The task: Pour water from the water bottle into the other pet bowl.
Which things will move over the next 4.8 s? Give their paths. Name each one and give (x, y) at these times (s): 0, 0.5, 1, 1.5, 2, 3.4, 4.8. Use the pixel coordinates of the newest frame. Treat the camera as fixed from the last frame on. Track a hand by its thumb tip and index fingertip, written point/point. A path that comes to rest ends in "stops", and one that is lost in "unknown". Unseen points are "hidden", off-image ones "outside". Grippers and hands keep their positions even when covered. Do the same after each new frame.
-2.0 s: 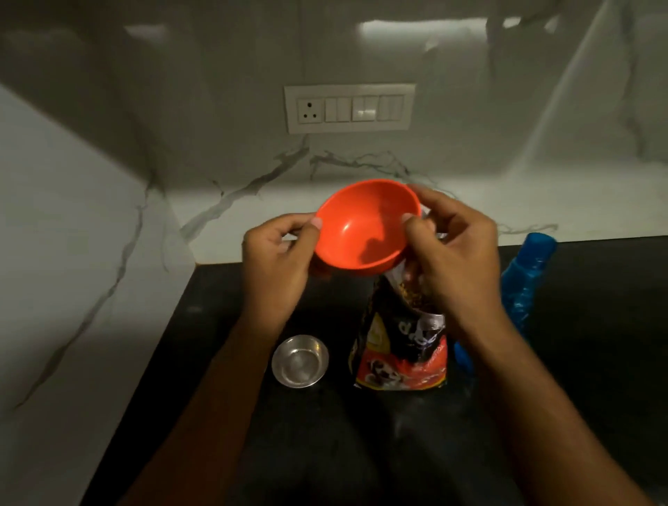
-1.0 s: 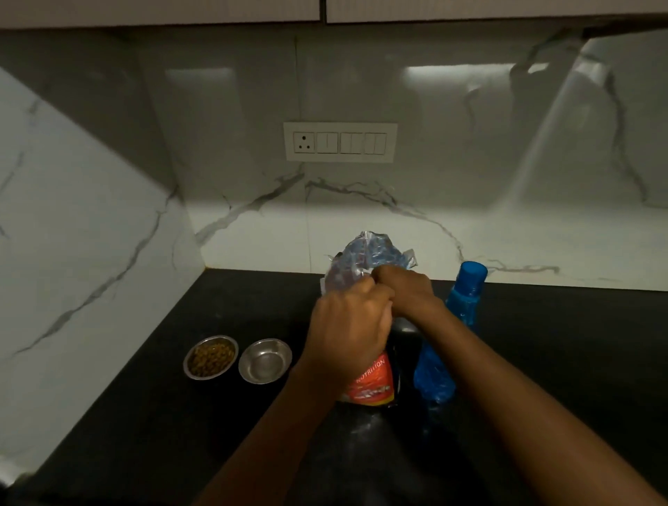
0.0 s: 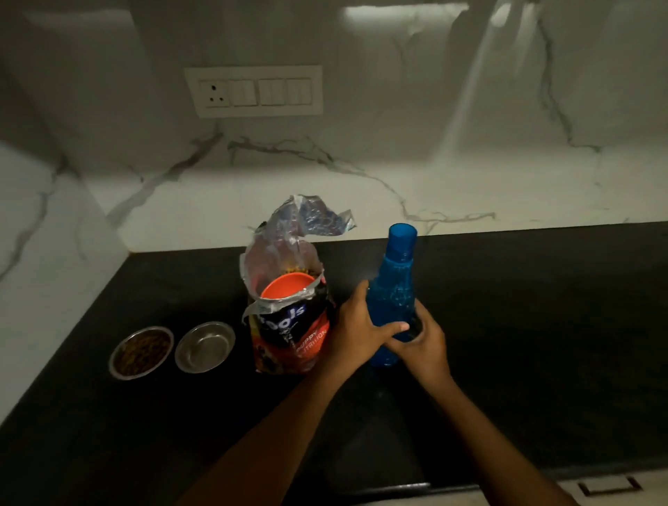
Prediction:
blue plastic water bottle: (392, 295) (368, 340) (200, 402) (194, 425) (211, 439) (197, 459) (207, 462)
left hand: (408, 326)/(380, 282) (371, 398)/(342, 318) (194, 456)/(189, 385) (181, 422)/(185, 384) (192, 400)/(199, 370) (194, 406)/(209, 388) (196, 405)/(209, 388)
right hand: (379, 337)/(396, 297) (349, 412)/(379, 349) (173, 470)/(222, 388) (163, 463)/(205, 380) (183, 456)/(223, 390) (141, 462)/(223, 405) (163, 457)/(237, 406)

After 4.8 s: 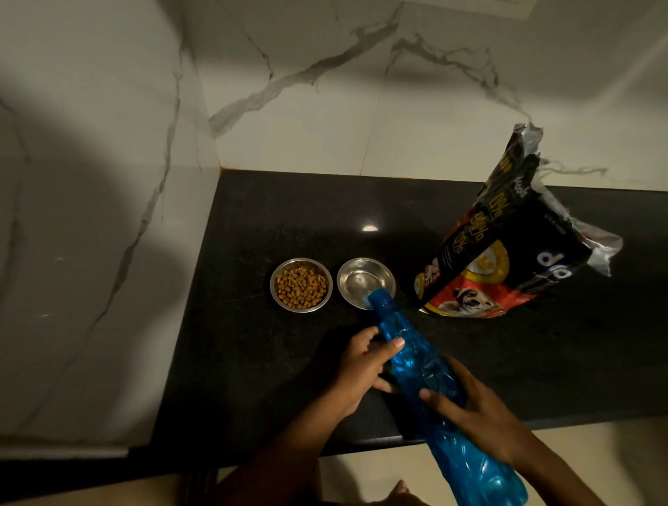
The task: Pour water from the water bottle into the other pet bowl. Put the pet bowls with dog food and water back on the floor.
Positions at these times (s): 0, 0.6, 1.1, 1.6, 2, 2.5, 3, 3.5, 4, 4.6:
blue plastic water bottle: (435, 395) (435, 394) (437, 390) (450, 370) (504, 336) (643, 322) (623, 246) (600, 239) (574, 262) (574, 262)
left hand: (401, 343)/(382, 325) (401, 342)/(384, 327) (407, 339)/(391, 320) (422, 323)/(416, 297) (500, 303)/(468, 271) (667, 325)/(636, 276) (633, 236)/(623, 210) (604, 238)/(598, 201) (550, 322)/(534, 297) (390, 347)/(383, 332)
right hand: (423, 393)/(440, 345) (425, 395)/(440, 348) (426, 397)/(439, 344) (441, 396)/(453, 327) (482, 383)/(510, 310) (605, 369)/(618, 300) (595, 279)/(612, 228) (582, 263)/(585, 221) (564, 317)/(569, 313) (437, 335)/(423, 334)

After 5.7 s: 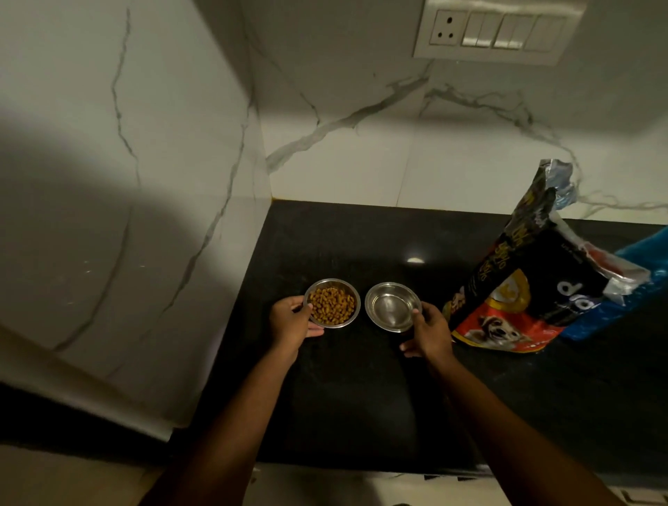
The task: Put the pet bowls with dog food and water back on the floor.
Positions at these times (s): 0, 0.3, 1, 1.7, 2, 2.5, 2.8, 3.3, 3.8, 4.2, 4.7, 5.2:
steel bowl of dog food: (332, 304) (332, 304) (330, 309) (325, 312) (322, 314) (309, 325) (298, 348) (297, 440) outside outside outside outside
steel water bowl: (392, 307) (393, 307) (393, 308) (391, 308) (390, 308) (375, 308) (363, 317) (345, 359) (322, 473) outside outside outside
left hand: (308, 307)/(305, 300) (308, 307)/(306, 301) (305, 312)/(304, 306) (301, 315)/(299, 309) (297, 317)/(295, 310) (282, 332)/(279, 325) (270, 361)/(268, 352) (266, 466)/(263, 456) outside outside outside outside
right hand: (414, 309)/(418, 302) (416, 311)/(415, 304) (415, 314)/(410, 303) (413, 314)/(404, 305) (412, 313)/(403, 306) (397, 310)/(388, 306) (388, 316)/(376, 310) (376, 357)/(360, 357) (353, 458)/(344, 475) outside outside outside

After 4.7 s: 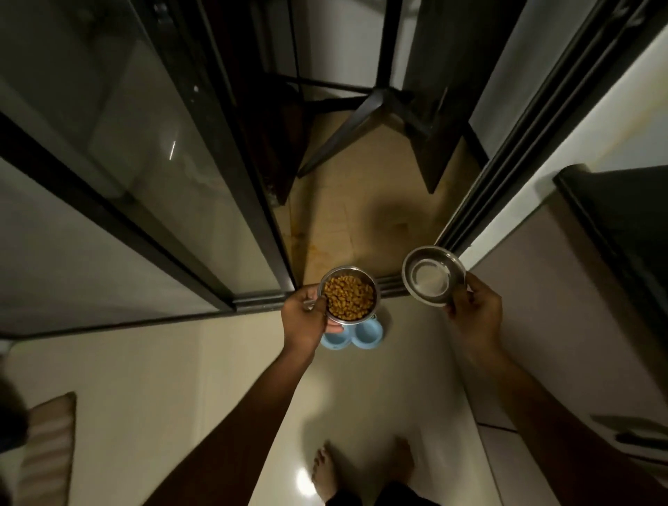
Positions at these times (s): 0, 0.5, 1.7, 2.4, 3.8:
steel bowl of dog food: (349, 295) (331, 305) (337, 331) stops
steel water bowl: (433, 275) (386, 290) (369, 324) (368, 330) (367, 330)
left hand: (321, 301)/(330, 296) (314, 312)/(315, 309) (326, 336)/(329, 334) (325, 335)/(324, 335) (325, 336)/(323, 333)
right hand: (457, 286)/(445, 279) (401, 295)/(396, 289) (381, 324)/(375, 324) (380, 330)/(374, 326) (380, 328)/(379, 318)

